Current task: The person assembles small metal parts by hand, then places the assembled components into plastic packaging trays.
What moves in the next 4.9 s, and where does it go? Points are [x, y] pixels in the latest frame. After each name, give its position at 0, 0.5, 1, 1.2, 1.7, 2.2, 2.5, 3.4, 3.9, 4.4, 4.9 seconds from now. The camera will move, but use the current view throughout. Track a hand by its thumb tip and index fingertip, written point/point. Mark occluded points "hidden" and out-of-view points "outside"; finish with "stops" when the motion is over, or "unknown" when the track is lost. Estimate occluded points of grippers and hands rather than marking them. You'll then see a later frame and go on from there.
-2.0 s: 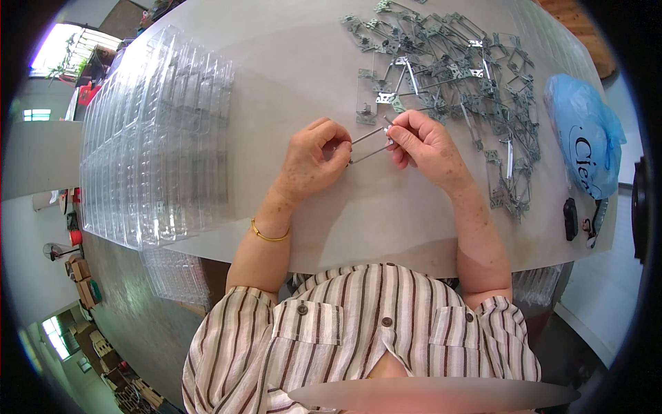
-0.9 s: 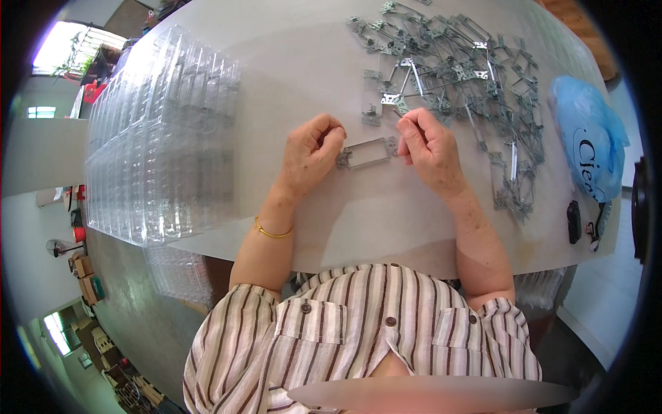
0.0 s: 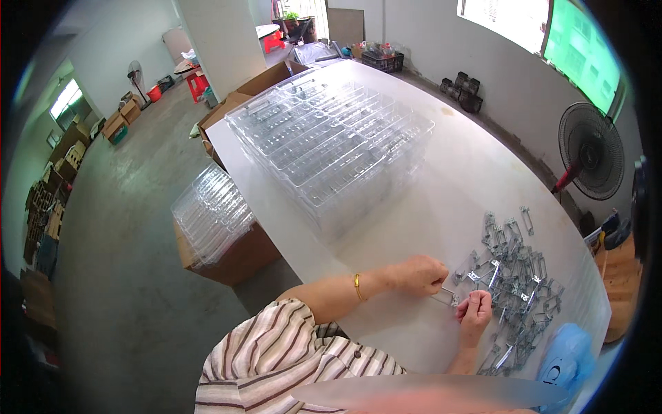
grey metal frame bracket: [444, 296] [430, 306] [314, 76] [316, 86] [323, 88] [325, 90] [323, 91] hidden hidden hidden hidden
left hand: [438, 285]/[435, 283] [421, 284]/[416, 281] [307, 74]/[302, 77] [308, 79]/[304, 81] [315, 82]/[311, 82] [314, 89]/[311, 86] [313, 89]/[308, 85] [448, 318]/[436, 310] [465, 274]/[456, 276] [456, 269]/[447, 272] [455, 274]/[453, 272]
right hand: [478, 292]/[472, 297] [482, 290]/[475, 295] [480, 291]/[473, 296] [479, 291]/[473, 297] [479, 293]/[472, 298] [479, 293]/[472, 299] [479, 293]/[472, 298] [482, 290]/[480, 289] [476, 298]/[475, 296] [462, 295]/[465, 293] [457, 300]/[461, 298]

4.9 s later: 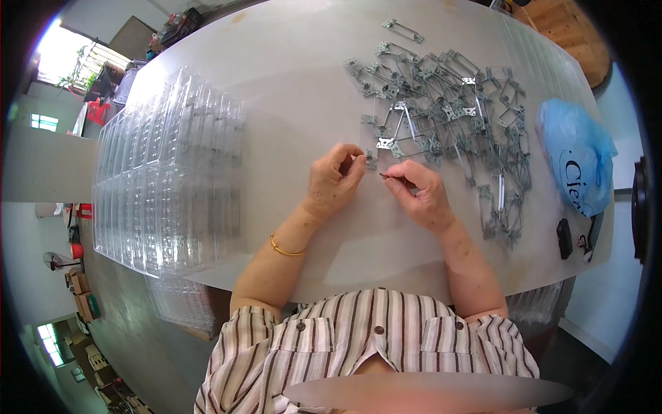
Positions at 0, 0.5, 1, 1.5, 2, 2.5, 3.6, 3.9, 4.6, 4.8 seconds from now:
grey metal frame bracket: [369, 142] [363, 136] [351, 141] [339, 128] [368, 161] [373, 173] [363, 176] [367, 174] [367, 176] [369, 180]
thin metal rod tool: [389, 177] [388, 175] [389, 175] [388, 176] [400, 157] [397, 161] [388, 163] [389, 164] [385, 166] [386, 169]
left hand: [364, 158]/[361, 157] [363, 157]/[365, 146] [357, 159]/[357, 152] [350, 153]/[351, 146] [356, 160]/[361, 156] [378, 180]/[375, 154] [360, 161]/[374, 154] [365, 167]/[377, 158] [372, 182]/[375, 167] [373, 189]/[374, 174]
right hand: [391, 182]/[392, 176] [392, 180]/[392, 174] [390, 180]/[391, 176] [390, 180]/[391, 174] [403, 166]/[402, 158] [400, 168]/[397, 163] [394, 173]/[392, 171] stops

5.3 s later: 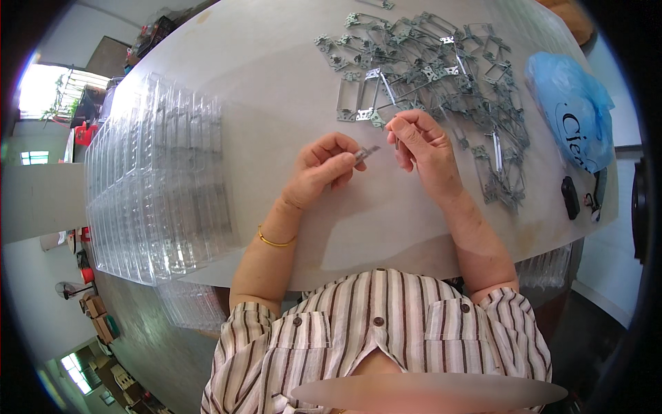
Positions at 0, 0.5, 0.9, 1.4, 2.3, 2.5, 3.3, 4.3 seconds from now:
grey metal frame bracket: [358, 157] [338, 152] [347, 148] [359, 155] [346, 158] [346, 157] [358, 153] [340, 136]
thin metal rod tool: [396, 142] [367, 136] [369, 137] [378, 154] [374, 144] [373, 143] [369, 142] hidden
left hand: [354, 159]/[358, 156] [332, 139]/[342, 143] [339, 144]/[345, 148] [349, 157]/[352, 158] [339, 145]/[340, 163] [339, 146]/[339, 165] [352, 160]/[353, 170] [328, 144]/[336, 143]
right hand: [397, 124]/[391, 127] [376, 145]/[373, 143] [376, 146]/[373, 143] [380, 140]/[372, 149] [383, 146]/[388, 142] [380, 149]/[387, 144] [380, 149]/[379, 155] [375, 147]/[372, 151]

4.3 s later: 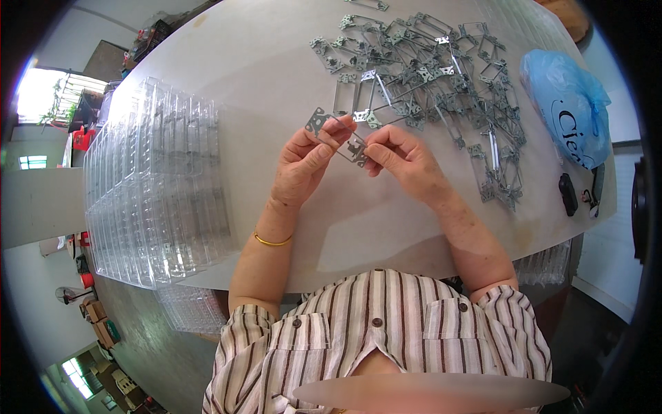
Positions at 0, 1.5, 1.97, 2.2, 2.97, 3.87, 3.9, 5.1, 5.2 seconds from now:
grey metal frame bracket: [337, 138] [344, 150] [344, 150] [345, 150] [357, 152] [344, 153] [344, 151] [360, 158] [361, 163]
thin metal rod tool: hidden [374, 133] [371, 137] [372, 136] [369, 139] [391, 145] [391, 147] [386, 160] [387, 165]
left hand: [325, 145]/[333, 145] [332, 143]/[339, 159] [336, 143]/[343, 158] [336, 144]/[346, 155] [352, 161]/[352, 171] [341, 153]/[342, 169] [335, 148]/[338, 164] [347, 160]/[346, 176] [349, 166]/[349, 179]
right hand: [372, 148]/[369, 152] [386, 145]/[392, 140] [383, 147]/[387, 146] [384, 145]/[388, 145] [377, 145]/[376, 143] [395, 124]/[390, 129] [391, 127]/[387, 132] [384, 136]/[375, 149] [383, 139]/[377, 153]

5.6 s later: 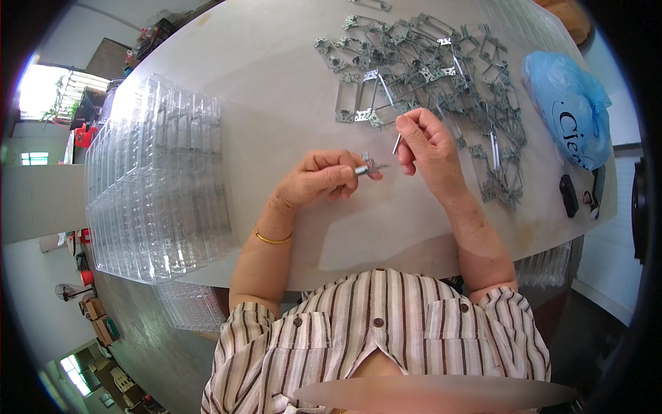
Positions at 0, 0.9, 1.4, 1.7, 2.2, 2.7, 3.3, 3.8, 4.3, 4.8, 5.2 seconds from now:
grey metal frame bracket: [363, 169] [354, 144] [356, 148] [351, 142] [350, 147] [343, 151] [348, 152] [323, 151] [312, 149] [177, 209] [93, 237]
thin metal rod tool: [397, 143] [372, 138] [372, 138] [376, 140] [371, 134] [358, 148] [375, 131] [374, 126] [379, 125] stops
left hand: [349, 169]/[347, 185] [344, 150]/[348, 166] [351, 157]/[355, 166] [345, 151]/[350, 158] [347, 162]/[347, 158] [334, 160]/[336, 155] [360, 162]/[348, 160] [329, 156]/[322, 158] [313, 166]/[311, 166] [197, 239]/[193, 242] [101, 248]/[103, 251]
right hand: [399, 124]/[399, 135] [384, 147]/[388, 145] [382, 150]/[381, 155] [388, 150]/[389, 155] [382, 143]/[379, 147] [369, 157]/[367, 164] [382, 140]/[380, 145] [380, 131]/[380, 138] [385, 127]/[386, 135] stops

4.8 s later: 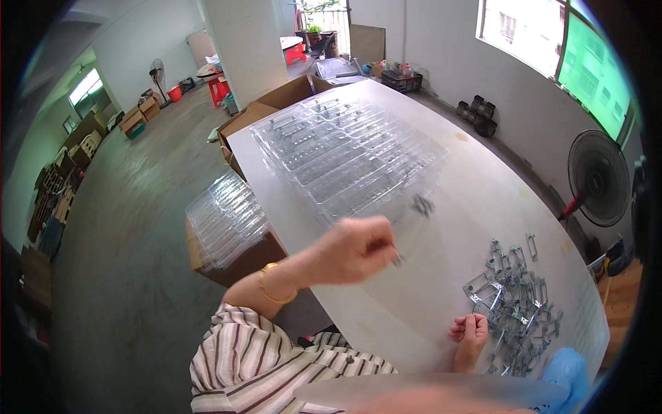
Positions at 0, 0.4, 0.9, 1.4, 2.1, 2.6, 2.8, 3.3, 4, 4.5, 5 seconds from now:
grey metal frame bracket: [410, 230] [300, 124] [306, 133] [308, 137] hidden hidden hidden hidden hidden hidden hidden
thin metal rod tool: [473, 310] [473, 311] [473, 311] [473, 312] [473, 311] [474, 310] [472, 311] [472, 312] [472, 313] [459, 311] [451, 311]
left hand: [393, 252]/[387, 249] [293, 136]/[288, 138] [293, 140]/[290, 138] [296, 149]/[295, 146] [298, 118]/[288, 135] outside/[317, 399] outside outside/[350, 409] outside/[336, 401] [450, 303]/[444, 327] [467, 286]/[471, 282]
right hand: [473, 314]/[470, 318] [473, 316]/[469, 319] [474, 316]/[469, 320] [473, 317]/[469, 320] [473, 317]/[469, 321] [473, 316]/[469, 319] [472, 316]/[467, 319] [472, 317]/[467, 321] [472, 319]/[468, 322] [458, 319]/[457, 320] [450, 321]/[452, 322]

